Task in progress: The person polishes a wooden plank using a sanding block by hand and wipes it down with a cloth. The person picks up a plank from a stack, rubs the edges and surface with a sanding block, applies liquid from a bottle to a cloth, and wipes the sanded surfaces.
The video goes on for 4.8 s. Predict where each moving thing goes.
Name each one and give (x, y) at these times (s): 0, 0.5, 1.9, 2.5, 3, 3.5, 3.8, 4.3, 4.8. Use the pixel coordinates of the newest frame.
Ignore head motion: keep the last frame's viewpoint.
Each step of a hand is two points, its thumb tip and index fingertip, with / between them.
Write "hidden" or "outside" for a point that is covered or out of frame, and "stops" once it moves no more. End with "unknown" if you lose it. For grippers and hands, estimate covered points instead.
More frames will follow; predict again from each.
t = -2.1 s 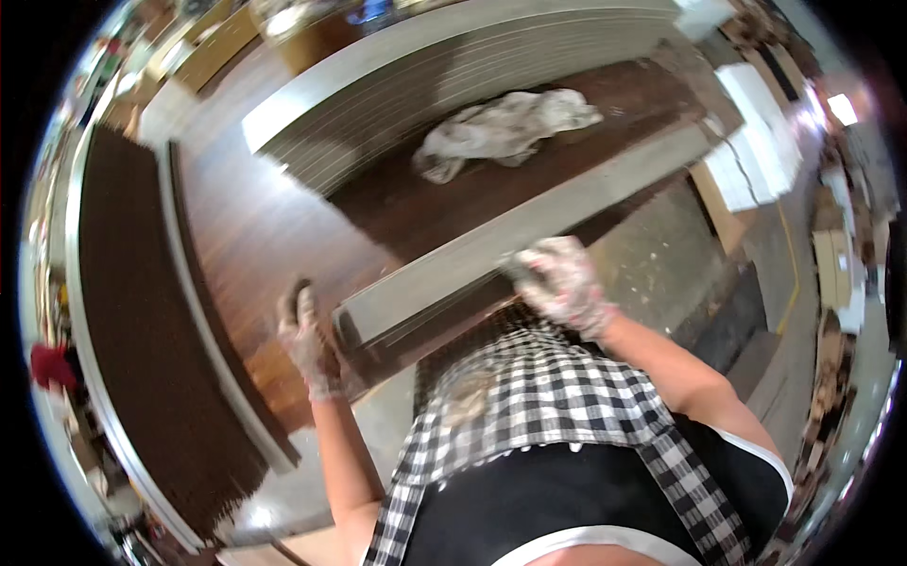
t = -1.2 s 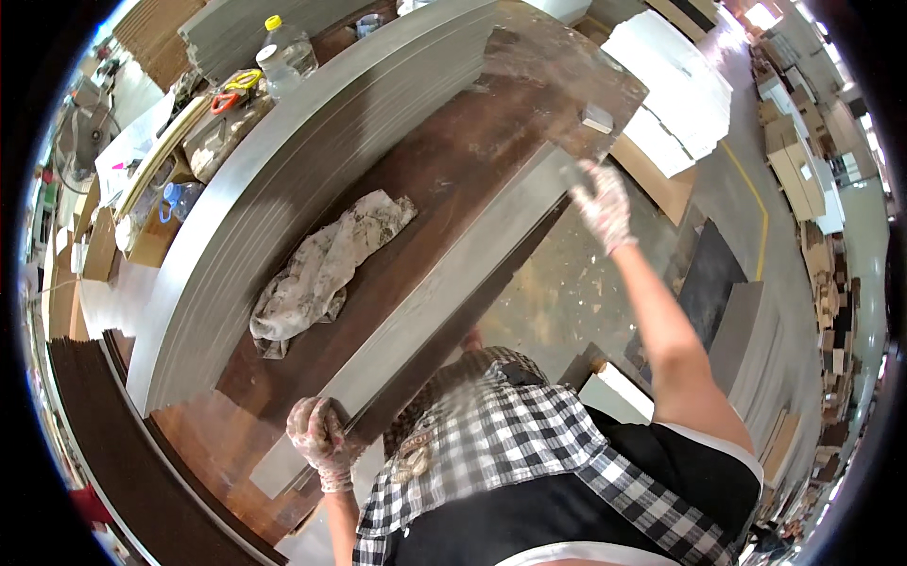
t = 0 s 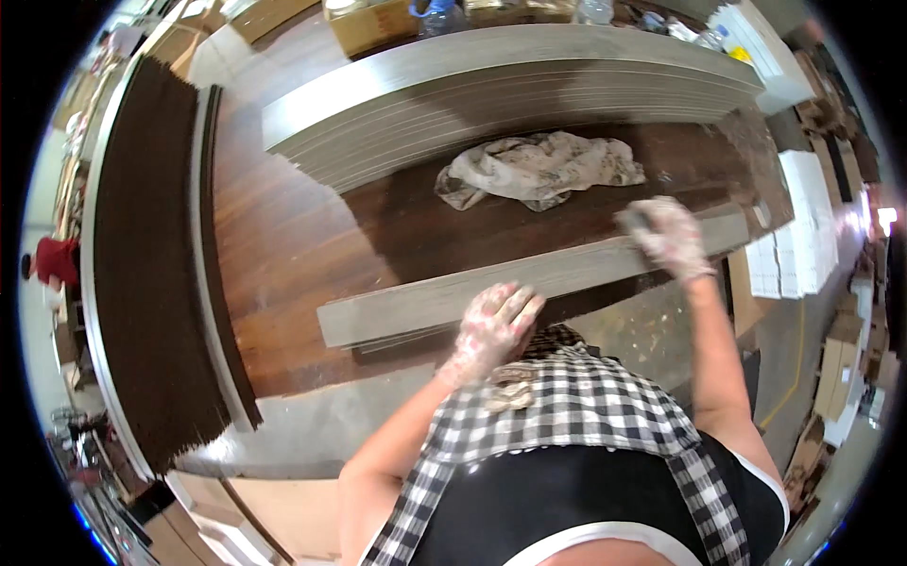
gray sanding block: (633, 222) (706, 216) (461, 243) (333, 293) (324, 297) (339, 305) (510, 250) (599, 224) (595, 226)
long gray wooden plank: (531, 280) (544, 275) (190, 270) (204, 262) stops
long gray wooden plank: hidden hidden (527, 271) (504, 285) (499, 283) (506, 285) (496, 292) (569, 264) (655, 240)
left hand: (526, 324)/(537, 296) (566, 304)/(572, 242) (193, 261)/(174, 259) (459, 337)/(465, 321) (462, 333)/(470, 323) (460, 332)/(461, 314) (454, 342)/(462, 328) (475, 305)/(477, 281) (540, 294)/(535, 234)
right hand: (626, 226)/(636, 211) (706, 263)/(724, 217) (480, 269)/(469, 231) (337, 298)/(331, 282) (330, 304)/(321, 291) (345, 315)/(334, 295) (504, 251)/(510, 243) (595, 227)/(602, 232) (596, 240)/(598, 230)

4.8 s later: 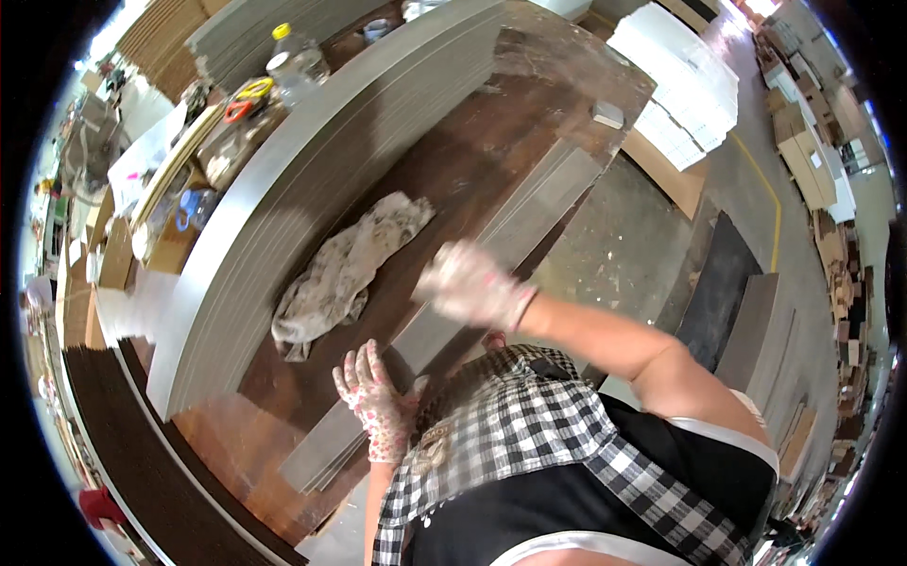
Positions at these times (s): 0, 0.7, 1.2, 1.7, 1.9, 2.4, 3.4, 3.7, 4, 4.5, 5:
gray sanding block: (427, 287) (568, 135) (608, 131) (600, 158) (569, 199) (520, 248) (304, 468) (398, 365) (418, 329) (435, 327) (434, 295)
long gray wooden plank: (451, 307) (487, 270) (482, 270) (474, 263) (473, 264) (461, 288) (397, 345) (413, 318) (425, 307) (430, 306) (434, 304)
left hand: (418, 379)/(371, 341) (422, 392)/(383, 352) (424, 386)/(373, 360) (414, 384)/(375, 348) (421, 381)/(381, 342) (381, 390)/(346, 360) (292, 436)/(295, 439) (296, 434)/(299, 433) stops
right hand: (435, 301)/(433, 287) (577, 144)/(570, 137) (613, 142)/(606, 122) (586, 178)/(595, 150) (562, 221)/(565, 187) (513, 273)/(516, 233) (323, 473)/(308, 476) (411, 369)/(394, 361) (423, 346)/(415, 318) (442, 341)/(435, 313) (433, 308)/(434, 281)

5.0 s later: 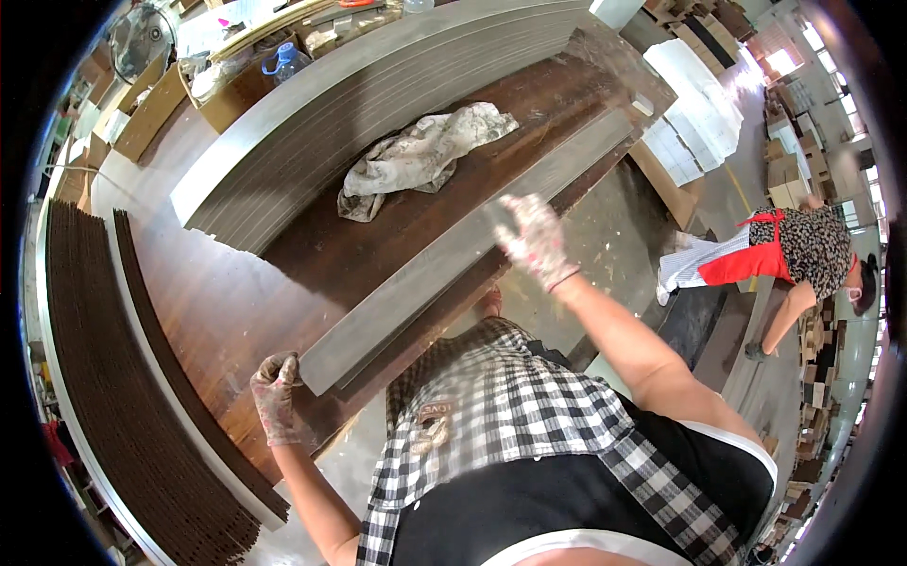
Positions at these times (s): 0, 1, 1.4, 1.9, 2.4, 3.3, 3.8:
gray sanding block: (500, 215) (355, 348) (396, 319) (499, 228) (442, 258) (568, 113) (552, 125)
stained white cloth: (419, 156) (419, 156) (419, 156) (419, 156) (419, 156) (419, 156) (537, 190)
long gray wooden plank: (462, 245) (472, 238) (476, 235) (480, 239) (485, 239) (481, 256) (481, 256)
left hand: (289, 357)/(292, 355) (298, 355)/(298, 359) (304, 359)/(303, 356) (379, 296)/(376, 270) (380, 297)/(378, 270) (416, 188)/(387, 151) (538, 235)/(544, 185)
right hand: (496, 227)/(503, 201) (372, 360)/(349, 340) (418, 332)/(399, 313) (490, 243)/(495, 215) (455, 279)/(445, 253) (572, 125)/(574, 108) (553, 133)/(557, 113)

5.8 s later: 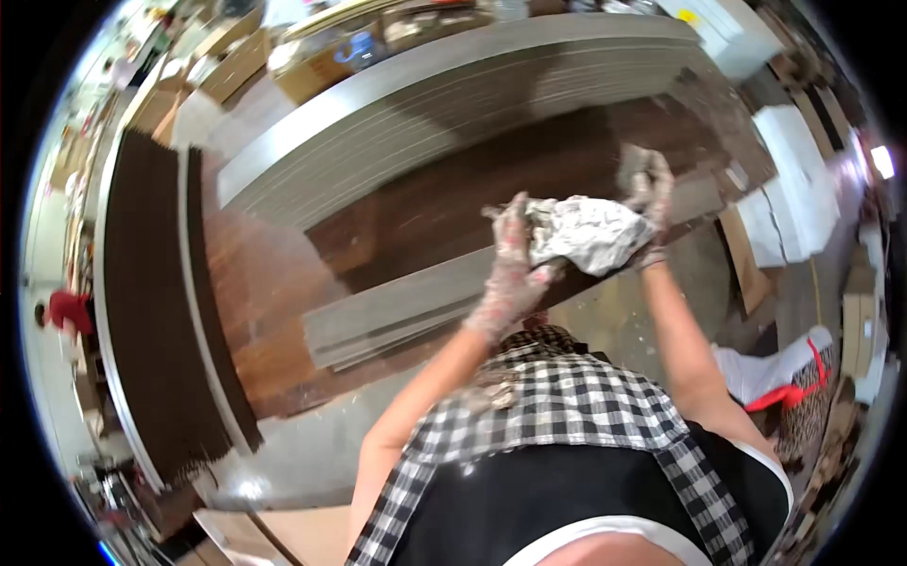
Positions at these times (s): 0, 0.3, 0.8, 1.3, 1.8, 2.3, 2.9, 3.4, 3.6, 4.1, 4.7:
gray sanding block: (633, 168) (530, 178) (689, 167) (721, 91) (710, 192) (654, 183) (460, 271) (308, 318) (301, 338) (385, 298) (453, 269)
stained white cloth: (581, 233) (533, 254) (681, 202) (684, 135) stops
long gray wooden plank: (496, 272) (496, 272) (564, 247) (583, 235) (586, 262) (553, 250) (494, 276) (470, 287) (488, 284) (479, 289) (502, 269)
left hand: (557, 268)/(527, 203) (457, 279)/(420, 230) (426, 282)/(414, 269) (444, 315)/(417, 253) (438, 315)/(434, 267) (462, 324)/(441, 271) (448, 337)/(445, 322) (455, 342)/(458, 326) (469, 349)/(472, 332) (454, 354)/(460, 336) (463, 327)/(426, 277)
right hand: (626, 175)/(644, 154) (521, 203)/(557, 155) (676, 178)/(696, 154) (719, 97)/(741, 89) (706, 201)/(729, 189) (656, 198)/(667, 172) (474, 283)/(455, 261) (315, 324)/(308, 304) (311, 342)/(300, 328) (398, 309)/(385, 287) (459, 284)/(461, 260)

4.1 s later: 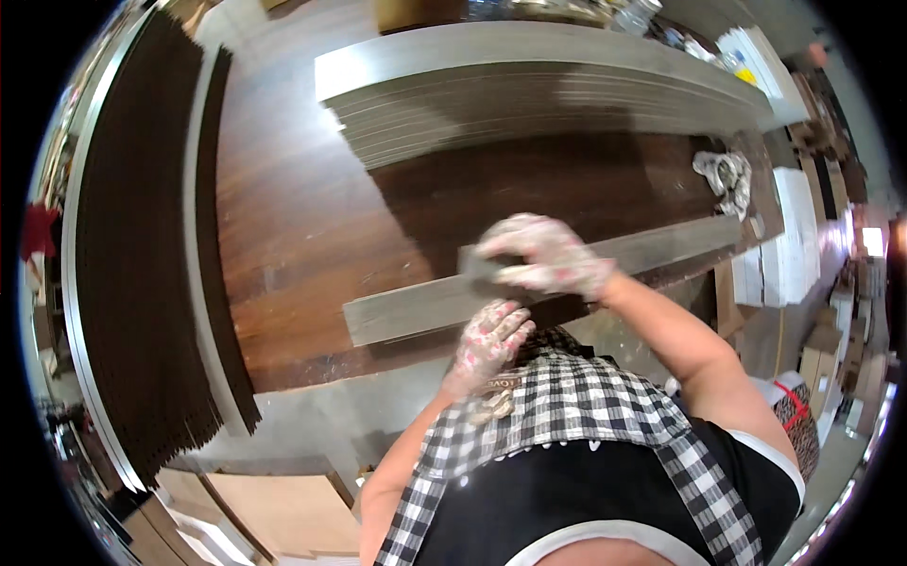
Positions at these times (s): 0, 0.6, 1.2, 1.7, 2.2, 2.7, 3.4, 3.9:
gray sanding block: (480, 267) (549, 251) (668, 225) (722, 206) (741, 220) (741, 243) (624, 287) (552, 310)
long gray wooden plank: (546, 275) (593, 259) (630, 259) (637, 254) (635, 257) (633, 257) (639, 261) (590, 279)
left hand: (516, 337)/(530, 320) (541, 310)/(524, 254) (479, 329)/(478, 271) (464, 328)/(451, 269) (465, 345)/(437, 286) (459, 344)/(434, 284) (481, 333)/(474, 269) (334, 320)/(338, 309)
right hand: (495, 282)/(481, 256) (553, 266)/(556, 243) (668, 231)/(669, 222) (719, 208)/(722, 205) (740, 227)/(739, 214) (732, 252)/(749, 236) (617, 308)/(636, 277) (544, 332)/(564, 296)

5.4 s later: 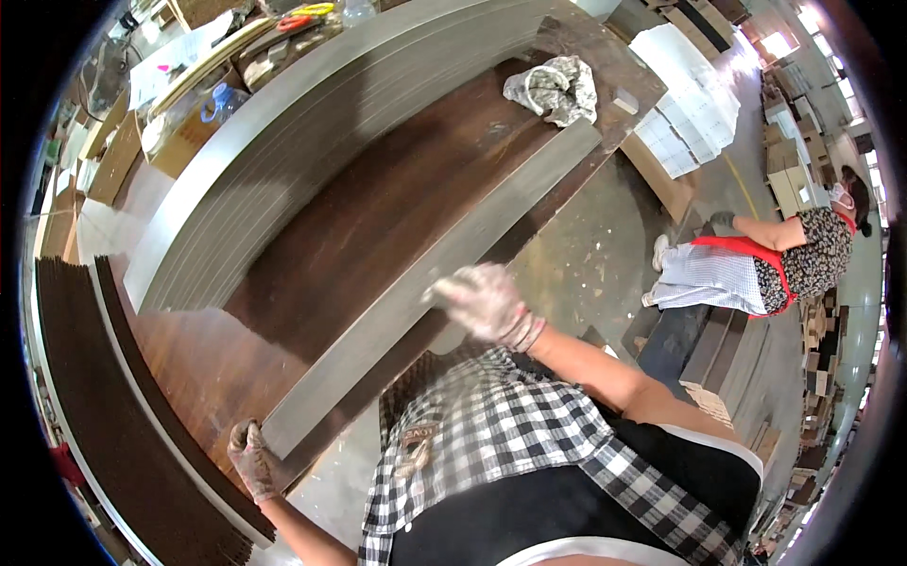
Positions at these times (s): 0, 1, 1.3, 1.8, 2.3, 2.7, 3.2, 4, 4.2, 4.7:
gray sanding block: (438, 296) (225, 463) (336, 334) (552, 137) (477, 222) (561, 467) (177, 524) (308, 422) (308, 431) (216, 476)
long gray wooden plank: (428, 280) (334, 376) (380, 332) (408, 320) (326, 408) (214, 480) (118, 455) (128, 498) stops
long gray wooden plank: hidden hidden hidden hidden hidden (251, 564) (251, 564) (251, 564) (300, 484) (293, 487)
left hand: (255, 425)/(254, 423) (344, 443)/(339, 426) (358, 414)/(353, 399) (307, 443)/(293, 437) (340, 429)/(304, 395) (252, 526)/(187, 521) (135, 464)/(125, 477) (188, 484)/(174, 479) (328, 486)/(317, 477) (321, 486)/(311, 481)
right hand: (458, 301)/(442, 286) (236, 470)/(223, 461) (353, 343)/(328, 326) (556, 142)/(547, 127) (474, 241)/(471, 204) (689, 453)/(525, 396) outside/(155, 513) (343, 437)/(308, 415) (331, 440)/(303, 427) (225, 481)/(210, 464)

